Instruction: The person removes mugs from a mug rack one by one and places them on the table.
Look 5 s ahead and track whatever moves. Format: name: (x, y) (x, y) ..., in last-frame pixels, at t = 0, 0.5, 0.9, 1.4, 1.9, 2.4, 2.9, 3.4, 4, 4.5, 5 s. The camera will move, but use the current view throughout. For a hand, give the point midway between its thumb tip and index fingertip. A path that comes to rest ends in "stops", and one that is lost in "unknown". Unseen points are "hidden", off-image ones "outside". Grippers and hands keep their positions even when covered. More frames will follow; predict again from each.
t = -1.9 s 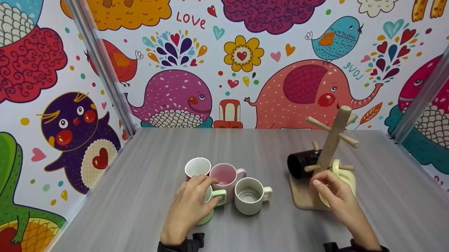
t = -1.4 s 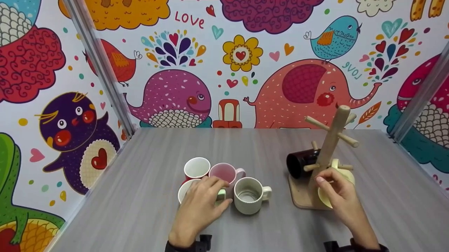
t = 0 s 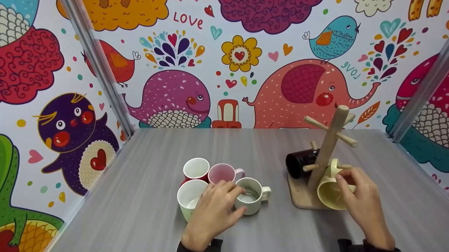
left hand: (244, 203) (247, 206) (248, 207) (252, 208) stops

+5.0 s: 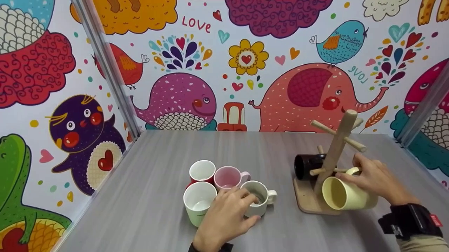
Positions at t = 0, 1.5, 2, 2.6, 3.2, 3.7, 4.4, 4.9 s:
yellow mug: (348, 192) (338, 195) (339, 190) (338, 190) (331, 193) (324, 194) (316, 195) (307, 196)
left hand: (257, 213) (255, 213) (256, 212) (258, 211) (257, 199) stops
right hand: (345, 175) (364, 197) (366, 191) (366, 192) (360, 193) (354, 194) (348, 193) (337, 193)

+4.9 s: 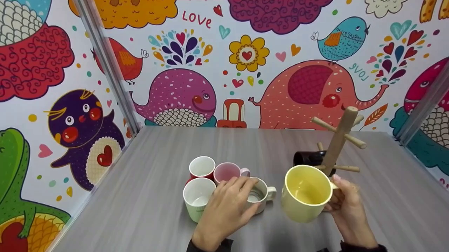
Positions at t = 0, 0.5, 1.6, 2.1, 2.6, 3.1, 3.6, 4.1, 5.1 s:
yellow mug: (307, 193) (301, 194) (289, 198) (285, 197) (283, 201) (283, 204) (279, 206) (274, 211) (261, 208)
left hand: (259, 196) (263, 199) (275, 207) (274, 201) (281, 205) (285, 210) (285, 210) (284, 213) (268, 207)
right hand: (337, 190) (333, 190) (322, 194) (319, 196) (315, 198) (312, 199) (308, 202) (302, 203) (301, 190)

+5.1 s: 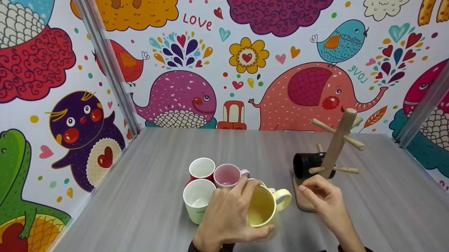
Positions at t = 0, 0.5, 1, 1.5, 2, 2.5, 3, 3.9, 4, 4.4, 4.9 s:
yellow mug: (260, 209) (254, 211) (251, 213) (250, 215) (248, 217) (245, 218) (244, 217) (242, 218) (241, 218) (238, 216) (238, 215)
left hand: (267, 208) (264, 210) (259, 213) (254, 214) (251, 214) (248, 217) (248, 216) (245, 217) (245, 216) (241, 215) (238, 213)

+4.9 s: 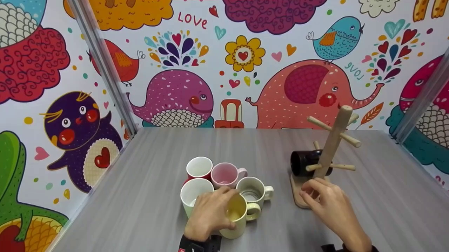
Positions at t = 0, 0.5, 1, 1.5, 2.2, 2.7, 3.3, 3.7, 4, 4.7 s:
left hand: (236, 212) (230, 209) (229, 208) (238, 204) (242, 210) stops
right hand: (300, 196) (300, 196) (301, 196) (301, 196) (302, 197) (301, 196) (312, 188) (325, 178) (332, 171) (336, 162)

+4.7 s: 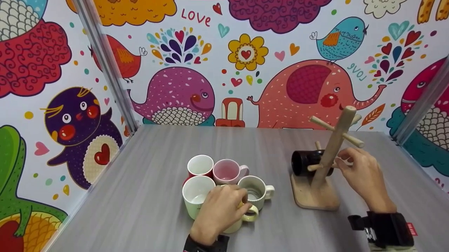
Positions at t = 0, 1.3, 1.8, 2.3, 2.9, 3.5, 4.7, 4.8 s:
black mug: (309, 163) (309, 163) (309, 163) (311, 163) (310, 160) (307, 156) (329, 147) (331, 147)
right hand: (338, 162) (331, 154) (328, 155) (327, 157) (329, 156) (324, 155) (350, 157) (351, 157)

